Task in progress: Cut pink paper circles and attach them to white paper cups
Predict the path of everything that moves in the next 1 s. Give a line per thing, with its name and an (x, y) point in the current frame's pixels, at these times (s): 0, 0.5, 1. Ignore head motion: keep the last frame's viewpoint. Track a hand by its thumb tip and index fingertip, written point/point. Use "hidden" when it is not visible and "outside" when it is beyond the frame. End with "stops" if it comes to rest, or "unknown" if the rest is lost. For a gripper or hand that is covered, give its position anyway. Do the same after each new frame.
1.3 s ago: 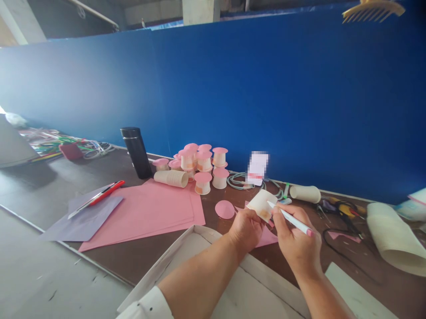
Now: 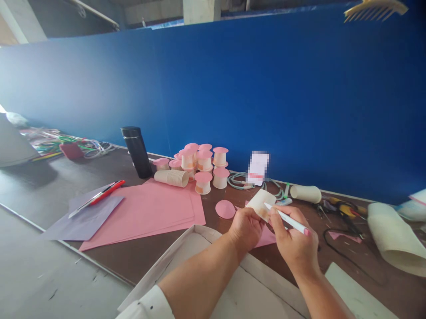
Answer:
white marker with pink end: (287, 218) (301, 220) (300, 219)
right hand: (275, 210)/(276, 209) (284, 209)/(286, 206) (282, 208)/(284, 206)

